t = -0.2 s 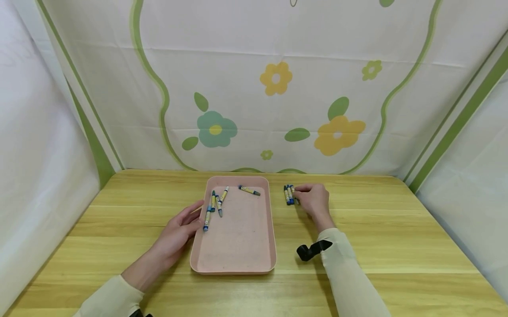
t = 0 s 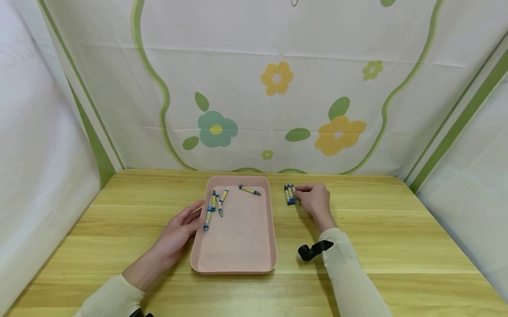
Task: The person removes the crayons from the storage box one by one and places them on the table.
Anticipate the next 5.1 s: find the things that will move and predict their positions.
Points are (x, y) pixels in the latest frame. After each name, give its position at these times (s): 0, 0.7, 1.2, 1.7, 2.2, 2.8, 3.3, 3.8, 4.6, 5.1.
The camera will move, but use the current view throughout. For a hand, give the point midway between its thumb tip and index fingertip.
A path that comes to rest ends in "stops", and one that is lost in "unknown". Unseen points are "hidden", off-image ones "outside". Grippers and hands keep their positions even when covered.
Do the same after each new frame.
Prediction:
right hand: (295, 191) (292, 190) (290, 182) (279, 176) (265, 175) (250, 178) (242, 182) (241, 185) (239, 194) (240, 198)

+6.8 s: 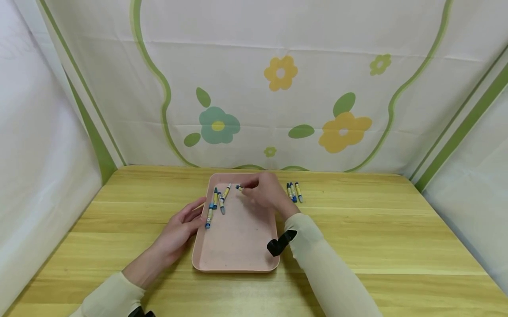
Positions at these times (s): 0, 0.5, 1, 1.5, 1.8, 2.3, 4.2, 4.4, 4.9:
dark green crayon with yellow wrapper: (245, 190) (250, 189) (259, 186) (276, 184) (284, 184) (299, 188) (301, 193) stops
right hand: (240, 190) (246, 188) (255, 186) (272, 183) (281, 182) (298, 184) (299, 187) (299, 186) (292, 180)

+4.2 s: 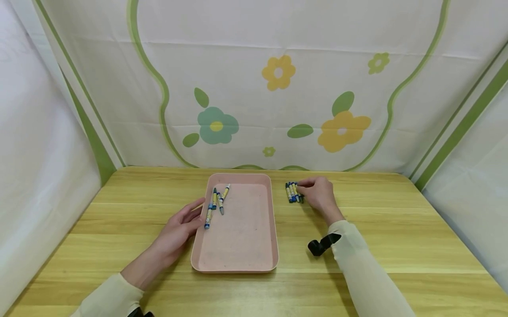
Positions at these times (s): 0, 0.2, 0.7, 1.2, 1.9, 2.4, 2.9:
right hand: (298, 187) (298, 185) (291, 180) (279, 176) (254, 169) (237, 170) unknown

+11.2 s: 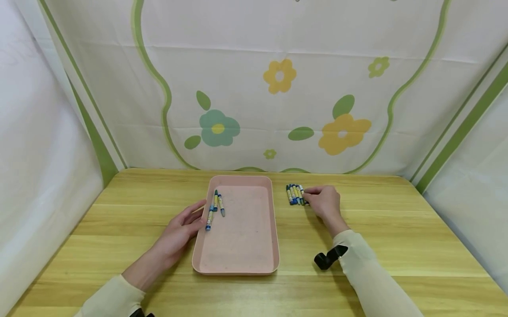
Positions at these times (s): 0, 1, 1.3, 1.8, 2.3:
right hand: (304, 193) (300, 180) (296, 175) (288, 170) unknown

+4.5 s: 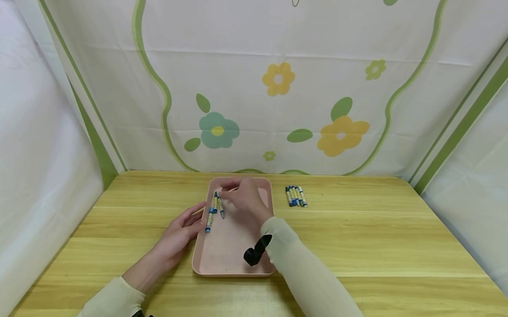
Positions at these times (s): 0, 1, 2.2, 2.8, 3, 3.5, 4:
gray-green crayon with yellow wrapper: (221, 208) (221, 207) (224, 204) (225, 194) (226, 191) (237, 187) (256, 185)
right hand: (217, 191) (217, 203) (222, 204) (223, 194) (222, 190) (233, 186) (254, 186)

